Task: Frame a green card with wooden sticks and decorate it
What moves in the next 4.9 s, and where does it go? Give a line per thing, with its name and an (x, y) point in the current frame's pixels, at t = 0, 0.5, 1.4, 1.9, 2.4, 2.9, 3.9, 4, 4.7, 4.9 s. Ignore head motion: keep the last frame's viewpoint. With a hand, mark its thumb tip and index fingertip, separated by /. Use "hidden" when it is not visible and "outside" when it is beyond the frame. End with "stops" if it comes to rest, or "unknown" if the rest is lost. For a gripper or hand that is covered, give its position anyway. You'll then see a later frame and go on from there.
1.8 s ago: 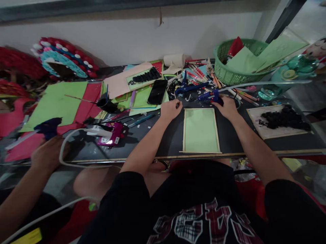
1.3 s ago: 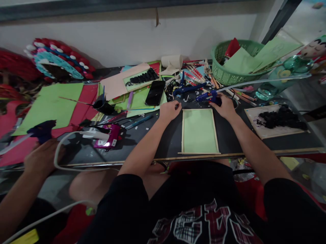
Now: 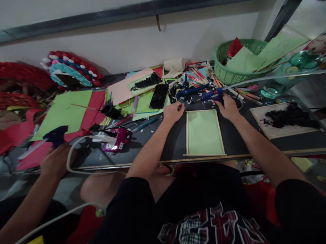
blue hot glue gun: (214, 95) (217, 91) (213, 93) (212, 94) (218, 91) (222, 91) (214, 99) (215, 98) (217, 97) (217, 97)
left hand: (182, 105)/(180, 110) (197, 111)/(198, 104) (200, 114)/(205, 103) (201, 114)/(205, 104) (197, 116)/(200, 114) (194, 119)/(189, 117) (187, 111)/(186, 110) (186, 111)/(186, 110) (184, 107)/(184, 108) (182, 105)/(182, 106)
right hand: (215, 101)/(216, 95) (210, 100)/(216, 93) (206, 103)/(212, 96) (204, 104)/(211, 96) (210, 101)/(215, 95) (212, 100)/(220, 96) (216, 106)/(215, 99) stops

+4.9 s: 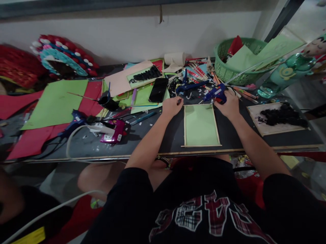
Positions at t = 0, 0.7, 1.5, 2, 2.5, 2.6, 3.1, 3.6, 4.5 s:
blue hot glue gun: (216, 94) (215, 67) (197, 90) (199, 85) (229, 58) (227, 58) (236, 62) stops
green card framed with wooden sticks: (201, 125) (201, 125) (201, 125) (201, 125) (201, 125) (201, 125) (201, 125) (203, 117) (202, 116)
left hand: (181, 100)/(181, 102) (178, 97)/(178, 99) (173, 94)/(176, 95) (177, 99)/(178, 98) (176, 98)/(178, 97) (176, 98)/(178, 97) (187, 109)/(183, 112) (184, 101)/(181, 108) (166, 93)/(156, 86)
right hand: (215, 101)/(218, 95) (215, 80)/(219, 70) (199, 97)/(200, 89) (203, 92)/(204, 81) (230, 61)/(236, 64) (231, 65)/(239, 66) (216, 102)/(217, 103) (215, 104)/(217, 106) (223, 106)/(223, 107)

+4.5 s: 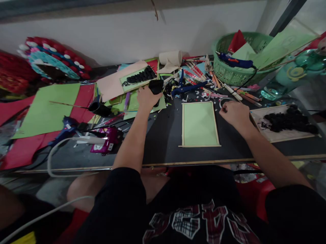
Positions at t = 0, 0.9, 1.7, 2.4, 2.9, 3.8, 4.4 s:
green card framed with wooden sticks: (199, 124) (199, 124) (199, 124) (204, 132) stops
purple pen-shaped tool: (127, 101) hidden (223, 128) (214, 99) (207, 103) (204, 102) (203, 103)
black smartphone: (155, 88) (158, 94) stops
right hand: (223, 110)/(223, 110) (213, 108)/(215, 111) (223, 115)/(240, 131) (198, 102)/(207, 103) (194, 102)/(203, 105) (194, 104)/(200, 106) (195, 107)/(201, 107)

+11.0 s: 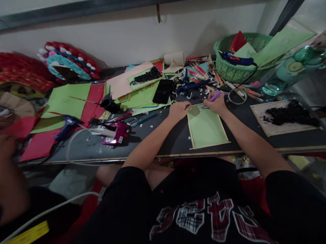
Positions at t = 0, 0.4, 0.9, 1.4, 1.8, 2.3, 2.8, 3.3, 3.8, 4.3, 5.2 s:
purple pen-shaped tool: (213, 98) (212, 96) (212, 98) (217, 94) (209, 99) (207, 98) (211, 99) (221, 96) (207, 100) (206, 103) (215, 97)
right hand: (204, 100)/(211, 101) (202, 101)/(209, 101) (202, 102)/(209, 102) (202, 94)/(210, 98) (195, 102)/(205, 102) (195, 103)/(203, 102) (204, 100)/(209, 101) (208, 96)/(213, 99) (195, 100)/(203, 103) (197, 105)/(204, 106) (204, 101)/(212, 102)

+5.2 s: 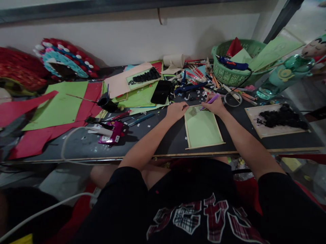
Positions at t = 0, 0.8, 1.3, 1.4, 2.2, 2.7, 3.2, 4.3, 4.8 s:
purple pen-shaped tool: (211, 100) (212, 98) (209, 103) (208, 103) (210, 103) (208, 103) (206, 103) (202, 105) (213, 99)
right hand: (201, 104)/(208, 105) (200, 99)/(208, 101) (197, 105)/(205, 106) (197, 105)/(205, 106) (201, 105)/(208, 106) (198, 106)/(204, 107) (196, 107)/(202, 108) (189, 112)/(198, 109) (203, 103)/(209, 105)

